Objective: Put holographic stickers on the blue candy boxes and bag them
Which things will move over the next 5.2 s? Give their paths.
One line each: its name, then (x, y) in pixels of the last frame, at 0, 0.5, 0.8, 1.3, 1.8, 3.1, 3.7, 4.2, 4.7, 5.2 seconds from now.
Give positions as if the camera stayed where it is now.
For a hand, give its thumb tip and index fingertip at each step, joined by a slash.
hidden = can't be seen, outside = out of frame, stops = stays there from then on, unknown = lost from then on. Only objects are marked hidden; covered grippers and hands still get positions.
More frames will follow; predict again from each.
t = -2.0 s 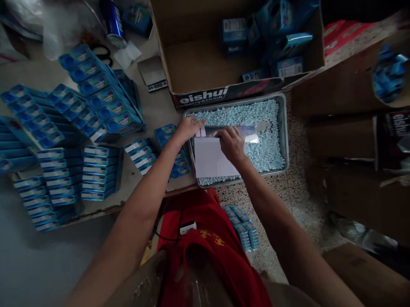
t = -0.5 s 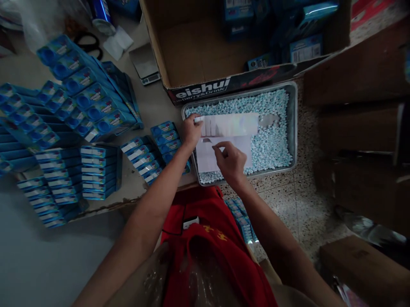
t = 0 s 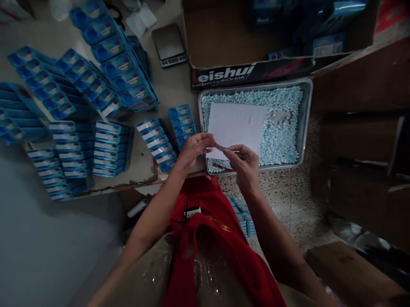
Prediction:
stack of blue candy boxes: (157, 144) (157, 144) (157, 144) (157, 144) (160, 148) (146, 158) stops
holographic sticker strip: (219, 148) (170, 180) (164, 174) (167, 172) (167, 171) hidden hidden hidden hidden hidden
holographic sticker strip: (221, 166) hidden hidden hidden (185, 173) (171, 132) (171, 116) (172, 115) (175, 112) (175, 112)
left hand: (214, 137)/(212, 138) (168, 178)/(168, 179) (159, 175)/(161, 175) (162, 171)/(161, 169) (157, 150)/(156, 146) (168, 131)/(167, 135) (164, 115)/(163, 121) (165, 114)/(165, 121) unknown
right hand: (224, 149)/(227, 153) (179, 175)/(185, 176) (172, 169)/(177, 170) (172, 166)/(180, 166) (183, 156)/(192, 156) (178, 129)/(186, 123) (181, 108)/(186, 103) (181, 109)/(186, 103) (191, 107)/(189, 102) (239, 116)/(235, 119)

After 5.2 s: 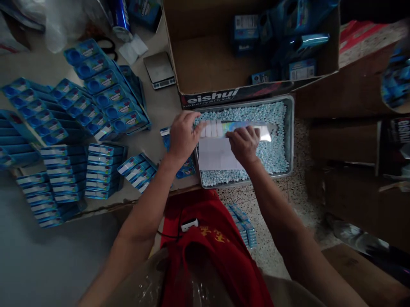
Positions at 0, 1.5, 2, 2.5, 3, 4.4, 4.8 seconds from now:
folded holographic sticker sheet with white backing: (223, 143) (225, 151) stops
holographic sticker strip: hidden (219, 159) (191, 159) (167, 146) (171, 144) (171, 139) (171, 139)
holographic sticker strip: hidden (225, 175) (202, 176) (178, 157) (182, 153) (172, 154) (174, 151)
left hand: (207, 129)/(202, 126) (213, 136)/(211, 136) (187, 157)/(185, 157) (161, 145)/(159, 148) (167, 143)/(163, 145) (166, 153)/(165, 157) (168, 150)/(168, 154)
right hand: (229, 134)/(226, 137) (228, 164)/(227, 167) (198, 160)/(200, 163) (176, 141)/(179, 143) (177, 140)/(185, 136) (179, 149)/(183, 143) (180, 145)/(185, 145)

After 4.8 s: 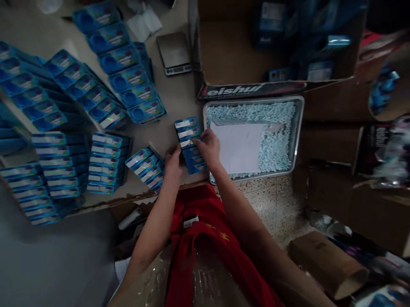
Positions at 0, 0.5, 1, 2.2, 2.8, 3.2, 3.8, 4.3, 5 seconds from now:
folded holographic sticker sheet with white backing: (237, 146) (237, 146) (239, 146) (237, 152) (234, 155) (245, 150) (241, 153) stops
holographic sticker strip: hidden hidden hidden hidden hidden (262, 149) (235, 161) (190, 155) (192, 153)
holographic sticker strip: hidden hidden hidden hidden hidden (266, 168) (246, 180) (202, 168) (200, 162)
left hand: (181, 142)/(179, 147) (237, 116)/(236, 111) (240, 125)/(238, 127) (239, 129)/(242, 124) (236, 130)/(240, 126) (250, 121)/(246, 121) (231, 156)/(223, 156) (181, 156)/(180, 158) unknown
right hand: (195, 138)/(200, 138) (252, 120)/(243, 128) unknown

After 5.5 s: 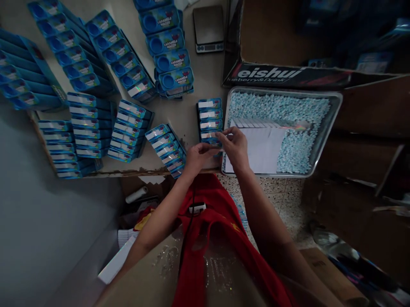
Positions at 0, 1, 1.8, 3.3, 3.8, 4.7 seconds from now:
folded holographic sticker sheet with white backing: (256, 145) (256, 145) (256, 145) (256, 145) (262, 142) (262, 151)
holographic sticker strip: (215, 150) (206, 145) (209, 144) (209, 140) stops
left hand: (218, 150)/(213, 148) (201, 144)/(200, 147) (204, 143)/(197, 146) (196, 113)/(196, 113) (263, 124)/(261, 124) (267, 127)/(267, 129)
right hand: (217, 133)/(223, 136) (214, 141)/(221, 137) (216, 140)/(223, 141) (271, 119)/(265, 127) (270, 136)/(270, 142) (278, 129)/(271, 121)

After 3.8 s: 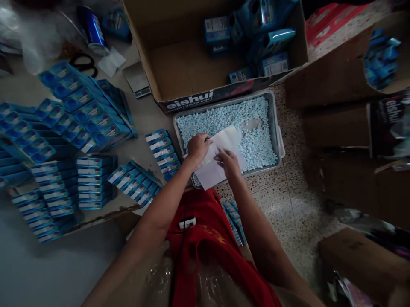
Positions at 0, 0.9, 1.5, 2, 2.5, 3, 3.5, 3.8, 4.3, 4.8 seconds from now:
folded holographic sticker sheet with white backing: (218, 156) (222, 163) (218, 159) (217, 161) (219, 155) (217, 155) (215, 158) stops
holographic sticker strip: hidden hidden hidden hidden (231, 154) (235, 153) (203, 167) (190, 174) (168, 184) (166, 191)
left hand: (212, 141)/(212, 140) (218, 141)/(219, 142) (217, 139)/(217, 141) (215, 139)/(216, 141) (209, 137)/(211, 135) (209, 146)/(213, 143) (195, 157)/(202, 159) (186, 172)/(185, 174) (163, 185)/(165, 189) (161, 194)/(164, 195)
right hand: (221, 150)/(225, 153) (228, 140)/(220, 135) (227, 141)/(221, 134) (227, 146)/(223, 141) (233, 158)/(233, 161) (240, 154)/(242, 158) (213, 172)/(216, 174) (199, 177)/(205, 179) (174, 180)/(179, 181) (173, 185)/(179, 187)

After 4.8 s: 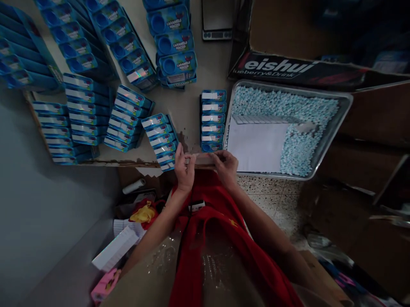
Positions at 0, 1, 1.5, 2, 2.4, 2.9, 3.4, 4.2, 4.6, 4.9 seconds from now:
folded holographic sticker sheet with white backing: (258, 143) (258, 143) (258, 143) (258, 143) (258, 143) (258, 143) (257, 149) (256, 159) (252, 165) (227, 151)
holographic sticker strip: (202, 155) (206, 148) (207, 147) (208, 147) (212, 145) (212, 145) (212, 145) hidden hidden hidden
left hand: (195, 156)/(194, 159) (198, 147)/(198, 153) unknown
right hand: (211, 152)/(213, 156) (214, 146)/(215, 150) (214, 144)/(224, 148) (214, 144)/(224, 145) (226, 147)/(227, 147) (277, 116)/(269, 123) unknown

